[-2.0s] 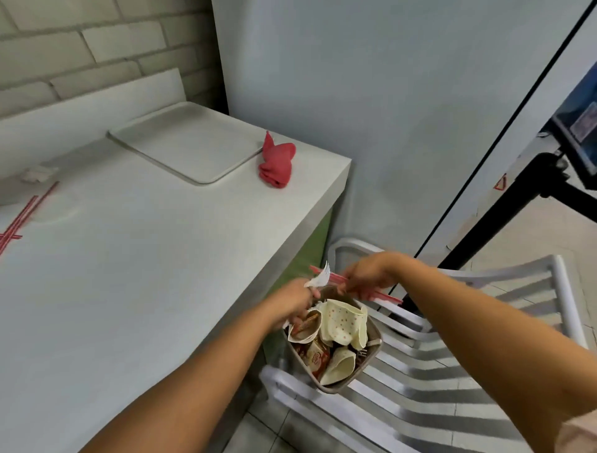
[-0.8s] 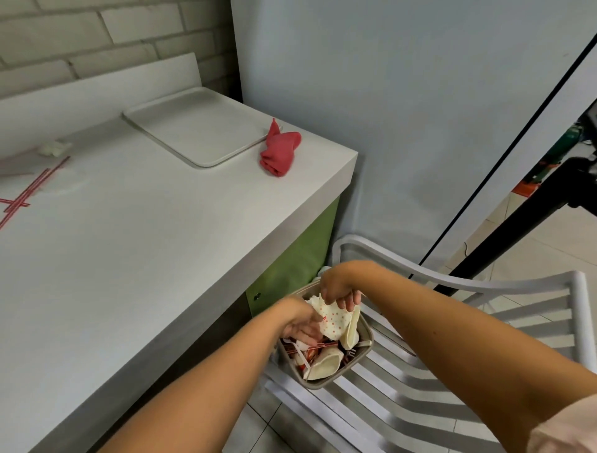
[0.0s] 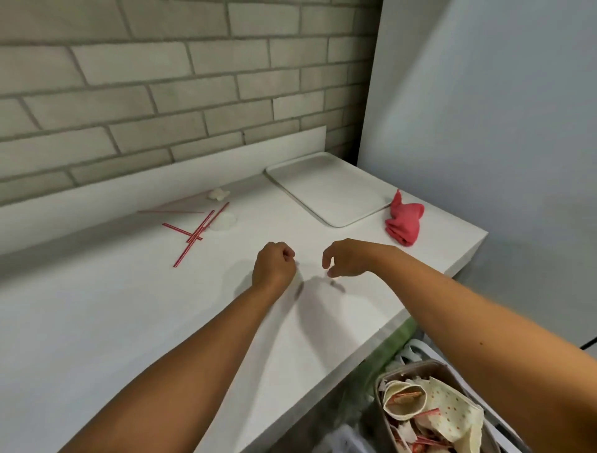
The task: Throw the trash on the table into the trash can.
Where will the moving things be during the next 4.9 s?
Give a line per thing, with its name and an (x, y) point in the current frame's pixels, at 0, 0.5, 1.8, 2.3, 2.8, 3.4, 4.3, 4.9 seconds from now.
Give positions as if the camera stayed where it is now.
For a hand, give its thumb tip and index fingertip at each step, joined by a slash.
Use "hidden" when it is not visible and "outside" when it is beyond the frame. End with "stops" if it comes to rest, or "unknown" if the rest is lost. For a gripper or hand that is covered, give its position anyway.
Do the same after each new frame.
bunch of red straws: (193, 237) (193, 237) (168, 259) (171, 250) (178, 244) (148, 234) (143, 239) (143, 240)
single red straw: (215, 218) (215, 218) (215, 218) (215, 218) (215, 218) (218, 227) (177, 205) (199, 195)
thin pink stirrer: (171, 211) (171, 211) (171, 211) (171, 211) (171, 211) (171, 211) (171, 211) (178, 198)
left hand: (283, 257)/(292, 256) (180, 243)/(189, 236) (160, 244)/(158, 252) (159, 263)/(149, 264) (157, 247)/(153, 246) (146, 225)/(154, 223) (138, 235)/(143, 230) (140, 233)/(143, 229)
right hand: (329, 272)/(328, 270) (249, 255)/(248, 257) (178, 235)/(178, 239) (167, 225)/(164, 227) (175, 232)/(172, 231) (206, 213)/(210, 202) (193, 222)/(191, 219) (194, 202)/(186, 194)

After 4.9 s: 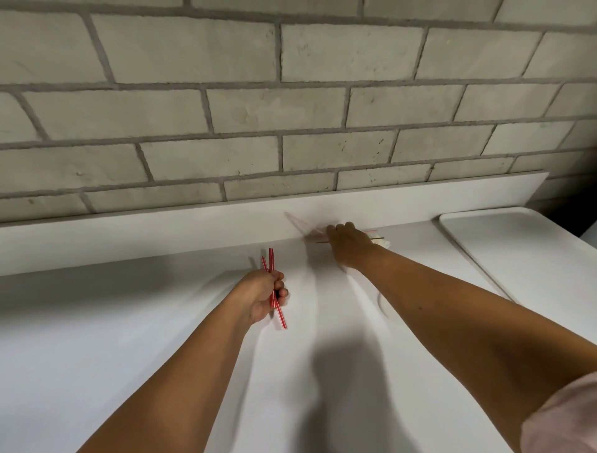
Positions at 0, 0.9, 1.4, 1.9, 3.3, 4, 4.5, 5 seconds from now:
bunch of red straws: (274, 288) (278, 283) (279, 284) (305, 293) (370, 324) outside outside outside
single red straw: (351, 240) (327, 255) (377, 234) (424, 261) (480, 324) outside outside outside
thin pink stirrer: (317, 231) (346, 225) (363, 222) (409, 248) (470, 276) outside hidden outside
clear plastic lid: (392, 305) (392, 305) (392, 305) (392, 305) (426, 324) outside hidden hidden
left hand: (273, 277)/(281, 278) (277, 275)/(287, 275) (278, 276)/(289, 276) (306, 282)/(318, 286) (384, 314)/(384, 324) outside outside outside
right hand: (343, 249)/(333, 232) (331, 275)/(321, 247) (371, 241)/(377, 233) (411, 279)/(422, 280) (436, 318)/(451, 315) outside outside outside

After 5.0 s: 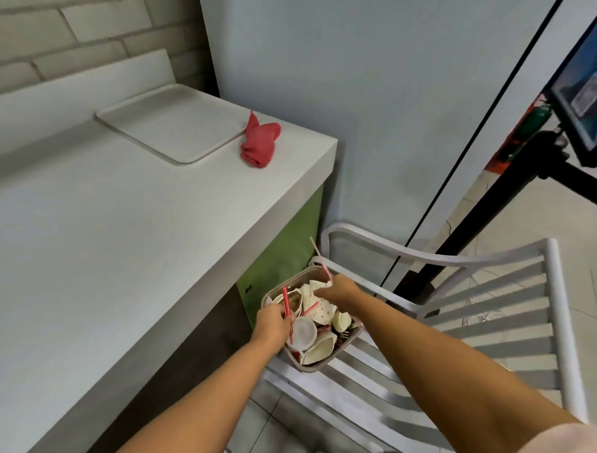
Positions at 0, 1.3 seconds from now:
bunch of red straws: (287, 310) (294, 324)
single red straw: (328, 274) (315, 315)
left hand: (292, 313)/(291, 316) (289, 309)/(292, 293)
right hand: (315, 291)/(324, 289) (305, 277)/(314, 272)

